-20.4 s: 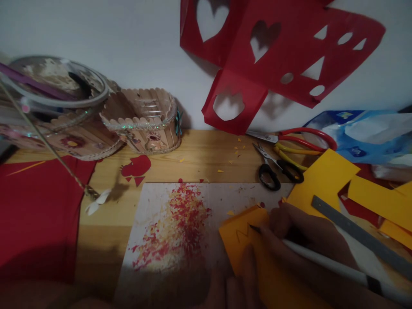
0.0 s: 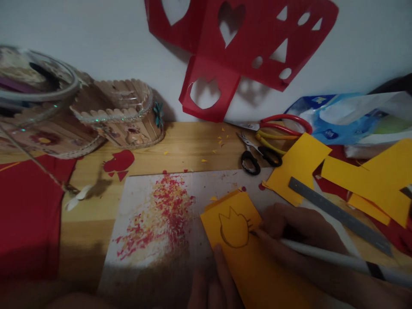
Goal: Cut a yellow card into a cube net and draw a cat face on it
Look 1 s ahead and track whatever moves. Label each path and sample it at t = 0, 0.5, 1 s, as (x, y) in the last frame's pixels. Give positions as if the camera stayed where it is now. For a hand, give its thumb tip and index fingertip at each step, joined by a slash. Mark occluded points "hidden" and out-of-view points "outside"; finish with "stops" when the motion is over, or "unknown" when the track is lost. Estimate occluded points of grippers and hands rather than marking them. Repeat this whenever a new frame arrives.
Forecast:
white pencil with black band: (332, 258) (370, 226) hidden
yellow card cube net: hidden (261, 265) (276, 293)
right hand: (260, 229)/(282, 246) (287, 208)/(316, 225) (298, 278)/(329, 296)

